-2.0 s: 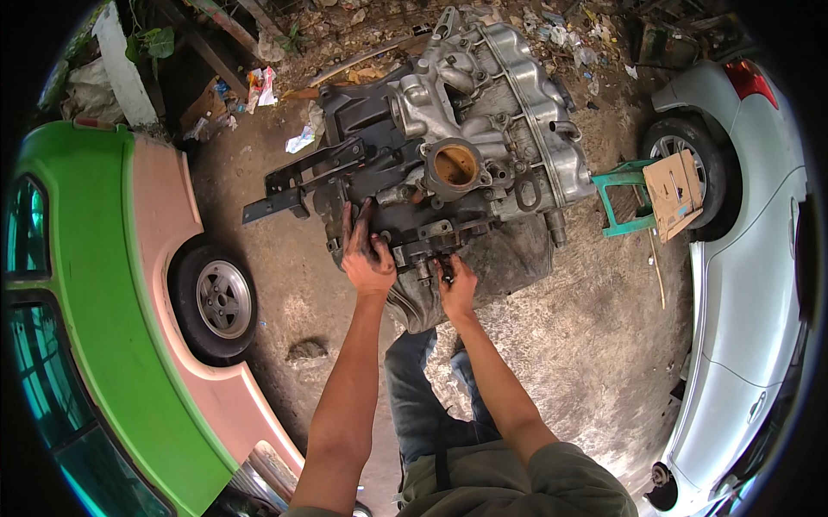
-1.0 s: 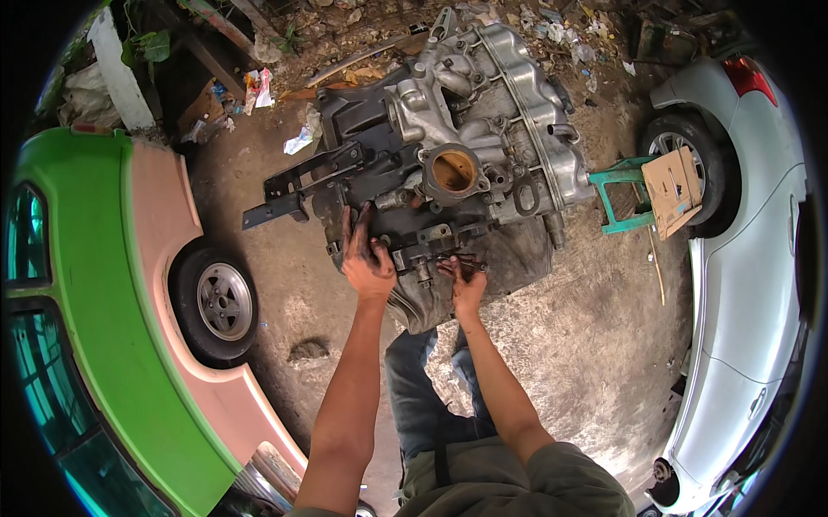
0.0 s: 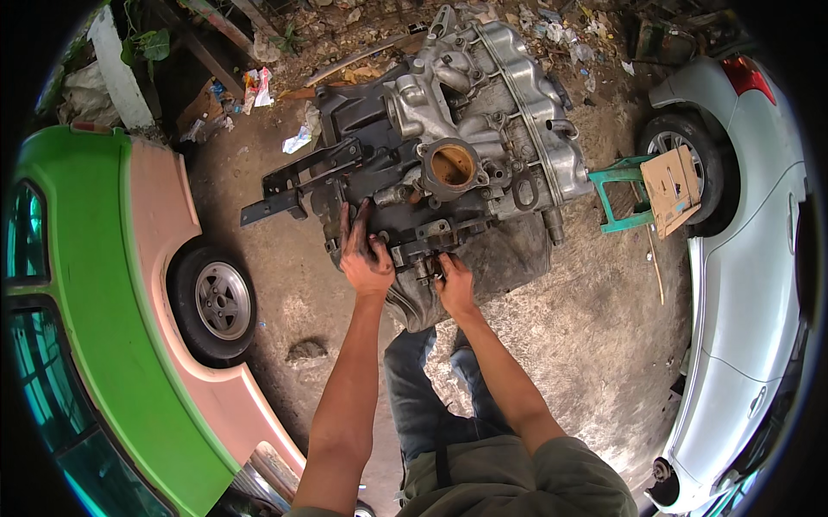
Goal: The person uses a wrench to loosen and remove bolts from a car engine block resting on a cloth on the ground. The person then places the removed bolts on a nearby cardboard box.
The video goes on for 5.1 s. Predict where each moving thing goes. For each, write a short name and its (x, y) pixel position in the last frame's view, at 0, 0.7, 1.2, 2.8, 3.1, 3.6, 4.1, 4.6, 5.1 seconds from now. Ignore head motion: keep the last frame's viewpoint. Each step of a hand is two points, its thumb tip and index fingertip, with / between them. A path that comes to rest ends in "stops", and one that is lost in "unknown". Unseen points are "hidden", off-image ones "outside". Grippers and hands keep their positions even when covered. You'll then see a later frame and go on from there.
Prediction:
small metal wrench: (440, 270) (443, 271) hidden (449, 260) (449, 257) (456, 264) stops
right hand: (438, 280)/(439, 253) (432, 270)/(440, 257) (431, 277)/(430, 264) (462, 279)/(463, 264) (457, 275)/(460, 263) (451, 255)/(442, 257) (451, 253)/(436, 256) (456, 254)/(438, 257) (456, 255)/(451, 255)

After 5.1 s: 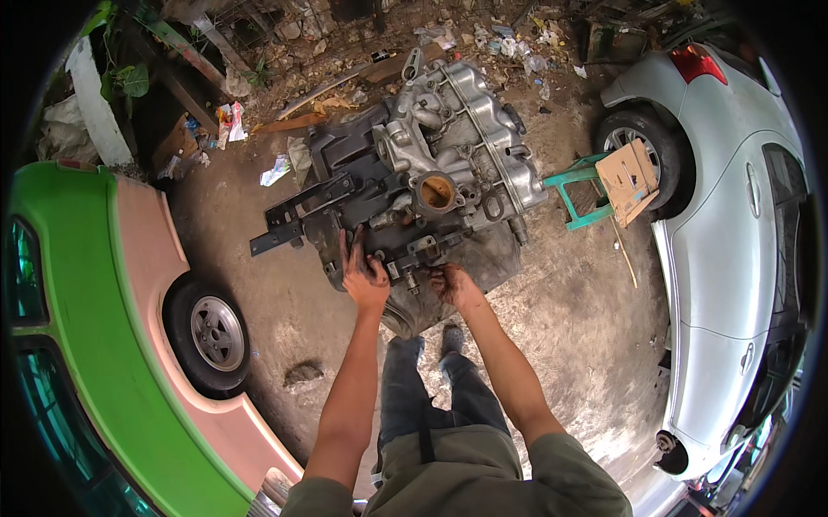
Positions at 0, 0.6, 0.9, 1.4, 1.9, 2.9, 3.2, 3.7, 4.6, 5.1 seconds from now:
small metal wrench: (437, 271) (442, 276) (481, 285) (550, 308) (618, 290) (637, 213) (618, 195) (615, 192) (680, 210) (686, 224)
long dark bolt: hidden hidden hidden hidden (620, 179) (620, 179) (620, 179) (617, 182) (684, 203) (690, 224)
left hand: (369, 255)/(362, 228) (384, 287)/(380, 258) (403, 306)/(409, 277) (486, 309)/(494, 287) (588, 288)/(581, 274) (630, 187)/(627, 190) (613, 180)/(610, 181) (616, 185)/(612, 187) (670, 203)/(668, 199) (674, 222)/(671, 217)
right hand: (436, 266)/(433, 267) (442, 269)/(439, 272) (487, 288)/(474, 287) (551, 314)/(540, 314) (621, 294)/(611, 295) (635, 214)/(633, 217) (614, 195)/(616, 194) (612, 191)/(612, 192) (676, 211)/(673, 212) (686, 227)/(677, 230)

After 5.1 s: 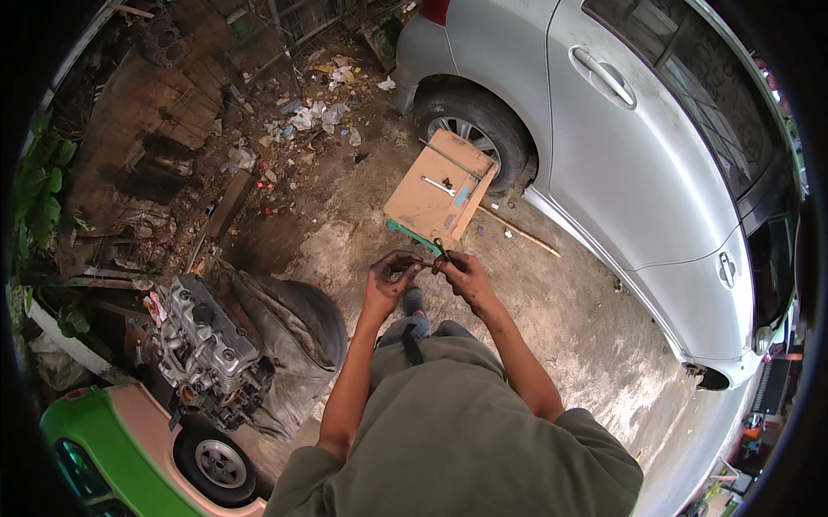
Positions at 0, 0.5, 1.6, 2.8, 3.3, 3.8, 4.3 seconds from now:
small metal wrench: (444, 253) (425, 372) (323, 489) (287, 437) (278, 414) stops
long dark bolt: (428, 265) (412, 391) (308, 507) (266, 450) (255, 418) stops
left hand: (418, 267)/(416, 261) (407, 388)/(404, 380) (311, 499)/(311, 495) (241, 461)/(251, 460) (222, 432)/(228, 431) (223, 425)/(226, 420) (220, 424)/(224, 421)
right hand: (437, 264)/(434, 269) (419, 381)/(422, 385) (318, 500)/(320, 491) (278, 446)/(281, 439) (265, 417)/(270, 413) (259, 412)/(264, 409) (260, 409)/(265, 409)

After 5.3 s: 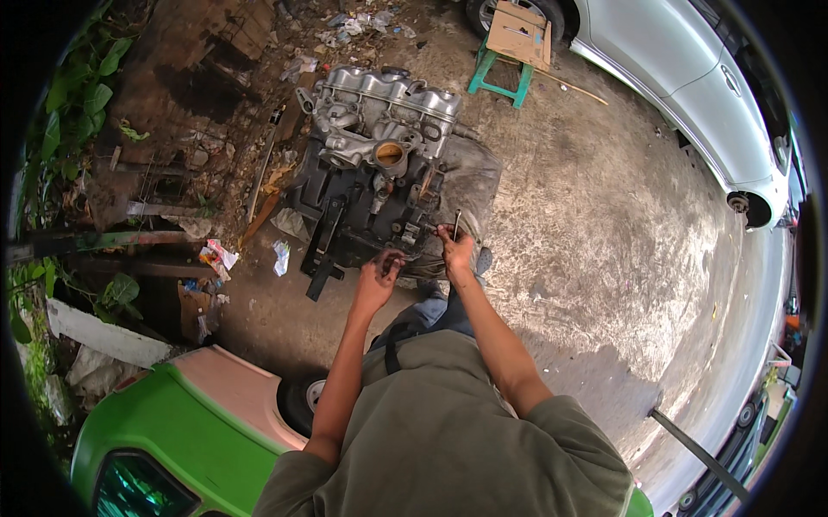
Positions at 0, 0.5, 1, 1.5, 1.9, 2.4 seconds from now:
small metal wrench: (457, 226) (445, 233) (439, 228) (459, 226) (467, 216) (472, 210)
left hand: (398, 259)/(400, 256) (399, 262)/(402, 260) (405, 259)/(407, 258) (400, 254)/(403, 251) (415, 253)/(416, 251) (429, 274)/(429, 271)
right hand: (437, 225)/(438, 226) (427, 237)/(430, 236) (427, 234)/(433, 231) (441, 230)/(441, 231) (457, 221)/(455, 226) (458, 225)/(461, 225)

